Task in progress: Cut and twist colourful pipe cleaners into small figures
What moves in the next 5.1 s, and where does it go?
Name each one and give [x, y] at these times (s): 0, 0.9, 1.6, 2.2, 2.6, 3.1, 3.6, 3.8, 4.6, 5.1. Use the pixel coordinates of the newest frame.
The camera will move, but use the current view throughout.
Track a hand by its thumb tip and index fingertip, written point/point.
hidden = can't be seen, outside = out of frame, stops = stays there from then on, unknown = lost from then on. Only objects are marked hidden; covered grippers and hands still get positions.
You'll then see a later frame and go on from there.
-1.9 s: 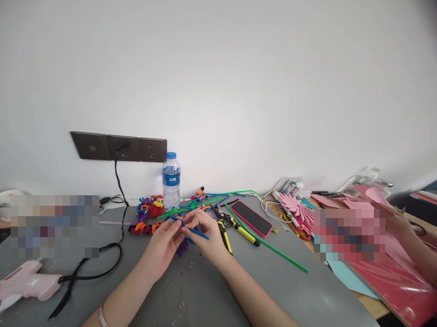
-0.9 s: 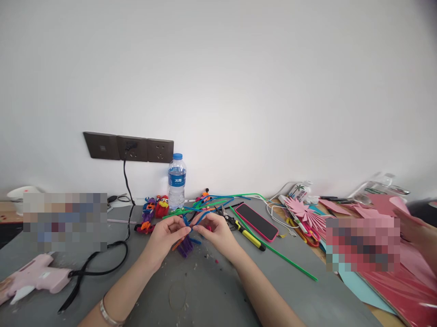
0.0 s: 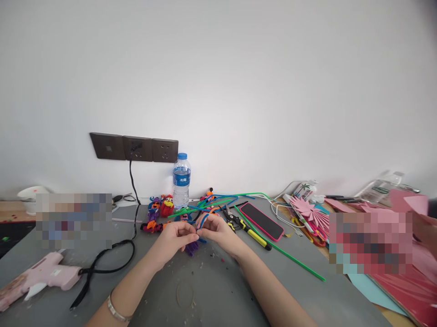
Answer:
left hand: [202, 234]/[196, 237] [197, 230]/[196, 232] [192, 228]/[190, 231] [196, 227]/[191, 229] [196, 223]/[194, 225] [195, 221]/[194, 226] [196, 223]/[195, 225] [197, 223]/[194, 220] [195, 221]/[192, 221] [194, 222]/[190, 222]
right hand: [197, 232]/[201, 230] [198, 222]/[202, 223] [197, 222]/[198, 224] [199, 220]/[202, 224] [197, 221]/[204, 225] [199, 222]/[201, 222] [198, 222]/[201, 223] [202, 217]/[205, 220] [199, 221]/[203, 222] [199, 225]/[198, 229]

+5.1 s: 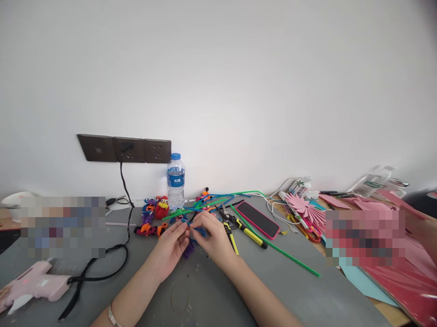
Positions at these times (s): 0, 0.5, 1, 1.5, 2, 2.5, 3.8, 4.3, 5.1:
blue pipe cleaner (short twisted piece): [193, 228] [191, 227] [192, 225] [196, 236] [195, 239] [196, 236] [193, 231] [193, 229] [195, 233]
left hand: [189, 223]/[185, 224] [186, 222]/[183, 223] [189, 225]/[185, 224] [198, 239]/[193, 243] [198, 237]/[195, 247] [200, 239]/[194, 244] [192, 234]/[190, 241] [195, 232]/[191, 241] [195, 235]/[196, 241]

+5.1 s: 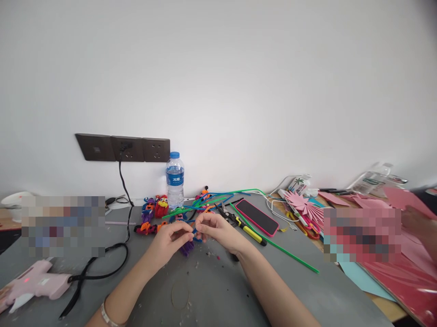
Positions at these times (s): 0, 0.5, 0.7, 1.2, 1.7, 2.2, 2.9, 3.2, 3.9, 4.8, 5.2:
blue pipe cleaner (short twisted piece): [195, 232] [190, 225] [190, 224] [188, 223] [186, 222] [188, 225] [190, 226] [190, 226] [184, 227] [198, 252] [198, 252]
left hand: [194, 234]/[195, 240] [186, 226]/[189, 225] [187, 226]/[188, 224] [188, 223]/[184, 223] [187, 224]/[186, 219] [189, 225]/[184, 227] [186, 228]/[190, 229] [187, 229]/[190, 230] [186, 226]/[188, 227] [183, 223]/[186, 218] [186, 224]/[184, 230]
right hand: [196, 226]/[197, 231] [194, 225]/[195, 226] [196, 226]/[195, 228] [194, 225]/[194, 230] [192, 226]/[192, 235] [194, 229]/[196, 235] [192, 224]/[198, 234] [193, 226]/[199, 234] [202, 216]/[201, 226] [200, 217]/[197, 221] [203, 213]/[201, 207]

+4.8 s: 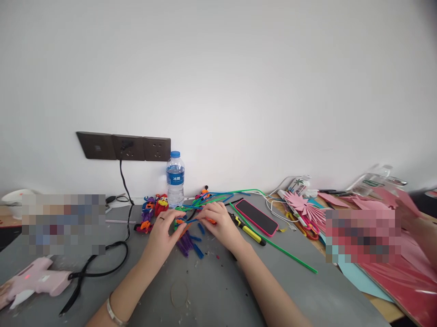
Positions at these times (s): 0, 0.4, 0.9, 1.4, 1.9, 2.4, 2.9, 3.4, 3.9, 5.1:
blue pipe cleaner (short twisted piece): [198, 252] [198, 252] [198, 252] [198, 242] [187, 221] [187, 223] [186, 219] [185, 221] [186, 221] [190, 233]
blue pipe cleaner (long piece): [198, 219] [202, 214] [206, 211] [213, 206] [211, 217] [209, 221] [214, 216] [210, 225] stops
left hand: [183, 222]/[186, 217] [185, 223]/[184, 228] [195, 235]/[191, 241] [194, 241]/[198, 244] [189, 223]/[187, 221] [190, 225]/[188, 221] [186, 219]/[184, 219] [187, 221]/[184, 220] [188, 221]/[185, 221] [192, 227]/[189, 231]
right hand: [200, 216]/[197, 220] [203, 213]/[201, 206] [197, 217]/[197, 228] [211, 202]/[208, 212] [197, 216]/[200, 218] [192, 221]/[196, 224] [199, 214]/[204, 218] [192, 222]/[198, 226] [192, 224]/[197, 227] [196, 235]/[196, 237]

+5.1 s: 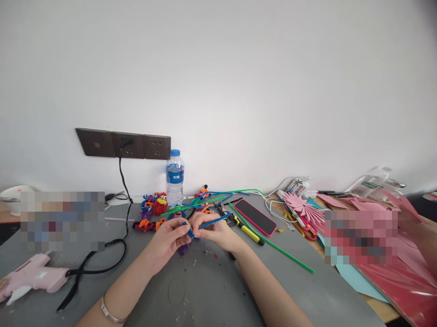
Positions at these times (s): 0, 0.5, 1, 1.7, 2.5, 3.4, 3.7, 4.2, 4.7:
blue pipe cleaner (short twisted piece): [189, 232] [197, 244] stops
blue pipe cleaner (long piece): [209, 223] [215, 212] [209, 225] [204, 211] [209, 218] [201, 229] [199, 226] stops
left hand: [191, 226]/[188, 230] [201, 239]/[191, 239] [192, 222]/[190, 231] [197, 231]/[189, 239] [192, 230]/[191, 241] [187, 220]/[185, 224] [188, 218]/[185, 225] [190, 221]/[187, 230] [195, 229]/[190, 236]
right hand: [195, 234]/[195, 235] [201, 216]/[204, 216] [193, 229]/[200, 229] [198, 225]/[197, 222] [195, 227]/[200, 225] [188, 227]/[192, 230] [190, 225]/[193, 226] [193, 227]/[195, 228] [192, 231]/[193, 232]

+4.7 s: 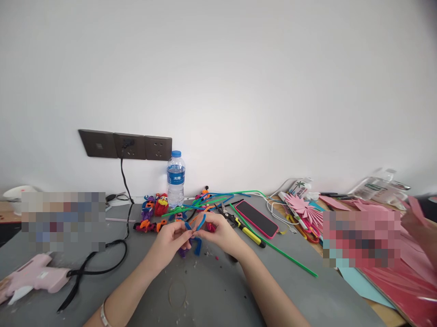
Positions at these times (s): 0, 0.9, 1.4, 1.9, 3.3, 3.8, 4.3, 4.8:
left hand: [196, 230]/[191, 238] [196, 232]/[193, 238] [195, 233]/[194, 238] [192, 231]/[194, 241] [188, 221]/[185, 220] [189, 221]/[186, 222] [198, 234]/[196, 240] [197, 233]/[198, 242]
right hand: [193, 232]/[193, 233] [194, 228]/[195, 230] [193, 227]/[197, 225] [192, 223]/[199, 222] [193, 227]/[189, 230] [193, 223]/[193, 225] [197, 228]/[198, 229] [196, 229]/[200, 225]

